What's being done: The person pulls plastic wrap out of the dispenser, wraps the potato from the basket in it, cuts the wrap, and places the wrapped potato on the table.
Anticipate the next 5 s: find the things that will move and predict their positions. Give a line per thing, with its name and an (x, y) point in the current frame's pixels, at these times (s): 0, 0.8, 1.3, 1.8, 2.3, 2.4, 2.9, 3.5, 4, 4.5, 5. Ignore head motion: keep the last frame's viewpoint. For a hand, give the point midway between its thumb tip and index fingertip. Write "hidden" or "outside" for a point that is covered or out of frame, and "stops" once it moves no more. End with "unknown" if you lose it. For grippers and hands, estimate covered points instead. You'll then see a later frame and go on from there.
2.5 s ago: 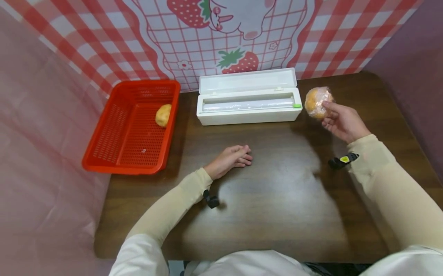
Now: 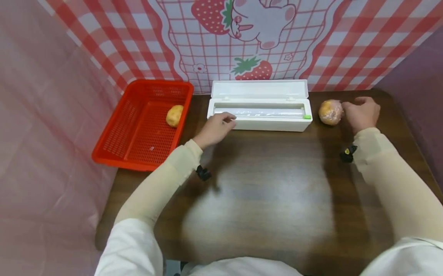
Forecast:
sheet of clear plastic wrap: (260, 114) (258, 115) (258, 114) (258, 113) (259, 111) (259, 110) (259, 110) (259, 108) (260, 107) (260, 103) (261, 101)
left hand: (240, 122) (227, 116) (225, 117) (224, 113) (224, 108) (223, 107) (224, 106) (223, 103) (220, 101) (220, 97) (218, 92)

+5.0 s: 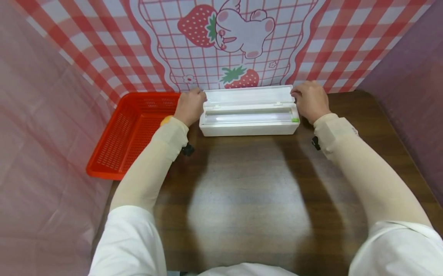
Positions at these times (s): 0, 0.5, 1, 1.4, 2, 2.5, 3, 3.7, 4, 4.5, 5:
sheet of clear plastic wrap: (248, 107) (249, 104) (250, 101) (250, 98) (250, 94) (250, 91) (251, 86) (251, 83) (251, 81) (252, 74) (252, 70)
left hand: (207, 101) (206, 94) (205, 90) (203, 84) (202, 76) (201, 68) (199, 61) (196, 48) (196, 43) (193, 31) (191, 21)
right hand: (295, 94) (298, 88) (300, 84) (302, 78) (305, 67) (309, 60) (313, 50) (318, 37) (321, 30) (328, 19) (335, 5)

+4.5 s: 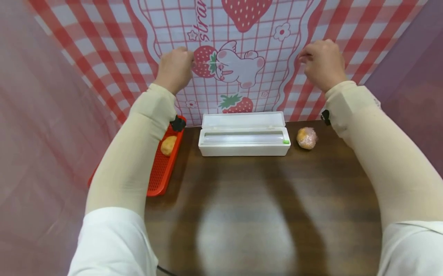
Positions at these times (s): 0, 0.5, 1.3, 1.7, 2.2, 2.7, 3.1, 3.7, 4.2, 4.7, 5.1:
sheet of clear plastic wrap: (246, 99) (246, 96) (247, 92) (248, 92) (249, 99) (249, 119) (246, 148) (248, 193) (246, 193) (243, 194) (243, 196)
left hand: (198, 65) (197, 57) (192, 46) (192, 44) (188, 54) (182, 88) (182, 155) (203, 231) (207, 237) (199, 232) (202, 237)
right hand: (305, 59) (309, 50) (313, 33) (314, 32) (326, 48) (339, 93) (329, 160) (298, 231) (291, 242) (281, 239) (286, 243)

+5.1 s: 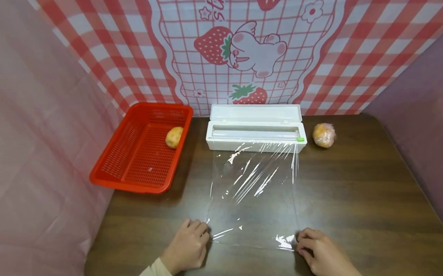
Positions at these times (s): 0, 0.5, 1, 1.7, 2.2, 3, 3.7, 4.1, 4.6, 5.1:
left hand: (209, 238) (211, 243) (212, 252) (206, 235) (224, 197) (203, 150) (180, 133) (174, 131) (179, 133) (182, 133)
right hand: (300, 250) (304, 255) (308, 260) (310, 250) (296, 207) (302, 161) (305, 158) (308, 160) (316, 159) (318, 162)

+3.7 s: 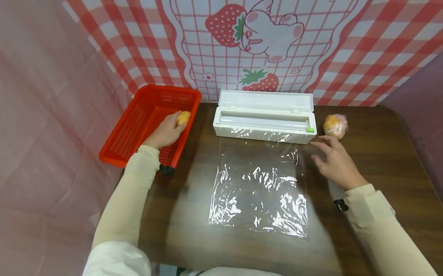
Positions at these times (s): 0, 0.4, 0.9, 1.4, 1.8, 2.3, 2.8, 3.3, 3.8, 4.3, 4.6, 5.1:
oblong yellow potato: (182, 120) (182, 120) (184, 120) (184, 121) (185, 120) (180, 110) (189, 107) (195, 111) (204, 119) (216, 131) (223, 139) (236, 159)
left hand: (188, 119) (181, 117) (186, 120) (190, 120) (191, 121) (185, 110) (193, 106) (199, 109) (209, 120) (220, 132) (227, 140) (240, 158)
right hand: (315, 150) (318, 152) (326, 152) (328, 154) (332, 158) (331, 159) (328, 159) (327, 160) (325, 160) stops

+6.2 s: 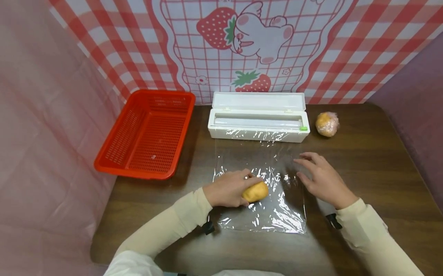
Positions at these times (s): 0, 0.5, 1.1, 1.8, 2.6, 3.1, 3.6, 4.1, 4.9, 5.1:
sheet of clear plastic wrap: (258, 182) (258, 182) (258, 182) (257, 180) (257, 178) (258, 172) (259, 169) (260, 166) stops
left hand: (259, 192) (263, 197) (263, 198) (259, 209) (268, 211) (268, 208) (265, 201) (264, 201) (259, 196) (257, 195)
right hand: (299, 167) (285, 183) (272, 221) (271, 222) (273, 221) (276, 203) (276, 196) (271, 197) stops

